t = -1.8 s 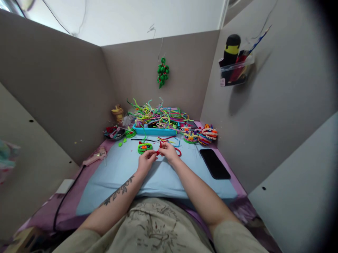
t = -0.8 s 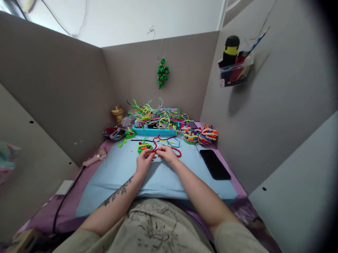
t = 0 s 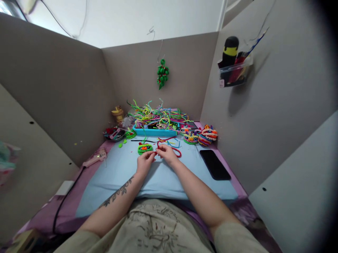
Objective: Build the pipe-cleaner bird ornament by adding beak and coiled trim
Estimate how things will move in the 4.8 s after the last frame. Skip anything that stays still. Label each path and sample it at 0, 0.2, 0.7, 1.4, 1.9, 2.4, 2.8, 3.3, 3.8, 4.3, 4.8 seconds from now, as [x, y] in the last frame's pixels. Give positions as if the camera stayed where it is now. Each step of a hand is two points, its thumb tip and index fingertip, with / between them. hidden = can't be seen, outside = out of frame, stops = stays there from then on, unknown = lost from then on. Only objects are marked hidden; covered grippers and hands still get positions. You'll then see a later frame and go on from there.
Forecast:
left hand: [155, 153]/[155, 153] [156, 154]/[156, 154] [155, 153]/[154, 153] [153, 151]/[154, 151] [154, 152]/[155, 150] [156, 154]/[155, 151] [157, 156]/[158, 156] [159, 157]/[160, 159] [153, 153]/[153, 155] [151, 151]/[151, 153] [154, 152]/[153, 151]

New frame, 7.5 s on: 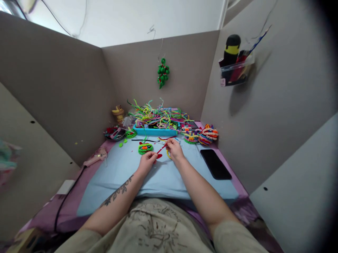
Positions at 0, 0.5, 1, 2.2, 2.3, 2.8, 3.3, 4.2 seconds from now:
left hand: [158, 154]/[158, 158] [153, 151]/[153, 154] stops
right hand: [167, 140]/[167, 143] [157, 150]/[157, 148] [157, 152]/[157, 154] [157, 151]/[157, 151] [157, 150]/[157, 151] [157, 151]/[157, 152] [156, 154]/[155, 155] [155, 155]/[155, 158]

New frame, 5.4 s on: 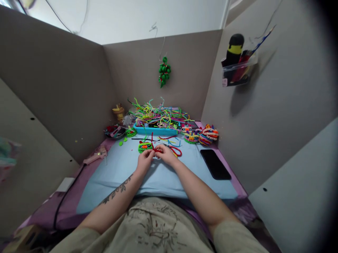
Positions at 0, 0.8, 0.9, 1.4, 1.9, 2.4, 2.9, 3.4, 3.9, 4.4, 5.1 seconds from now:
red pipe cleaner: [154, 149] [156, 151] [155, 152] [157, 152] [160, 153] [158, 150] stops
left hand: [155, 151]/[155, 152] [156, 153]/[157, 156] [156, 153]/[156, 158] [157, 154]/[156, 159] [158, 156]/[159, 159] [156, 153]/[156, 157] [155, 153]/[156, 156] [156, 154]/[157, 157] [157, 155]/[157, 159] [157, 155]/[157, 159] [155, 153]/[155, 157]
right hand: [154, 154]/[155, 150] [158, 152]/[158, 153] [158, 152]/[157, 152] [159, 149]/[159, 151] [160, 149]/[159, 150] [159, 148]/[160, 149] [159, 148]/[161, 148] [160, 147]/[161, 148] [164, 148]/[158, 143] [161, 150]/[157, 149] [159, 149]/[158, 150]

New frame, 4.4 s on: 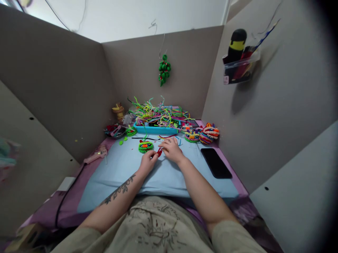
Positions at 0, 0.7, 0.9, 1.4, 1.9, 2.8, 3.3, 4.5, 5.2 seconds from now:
left hand: [158, 154]/[158, 158] [155, 153]/[156, 156] [155, 152]/[156, 156] [156, 152]/[156, 154] [155, 151]/[156, 148] [156, 152]/[155, 149] [155, 152]/[156, 151] [155, 150]/[154, 151] [152, 151]/[153, 154]

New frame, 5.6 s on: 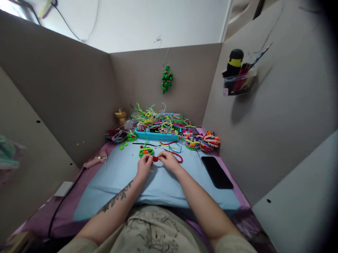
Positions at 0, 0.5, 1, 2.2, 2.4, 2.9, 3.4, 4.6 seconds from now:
left hand: [152, 156]/[154, 160] [152, 155]/[153, 159] [153, 157]/[153, 159] [156, 163]/[158, 161] [156, 162]/[158, 162] [156, 162]/[158, 161] [156, 162]/[158, 161] [153, 159]/[154, 159]

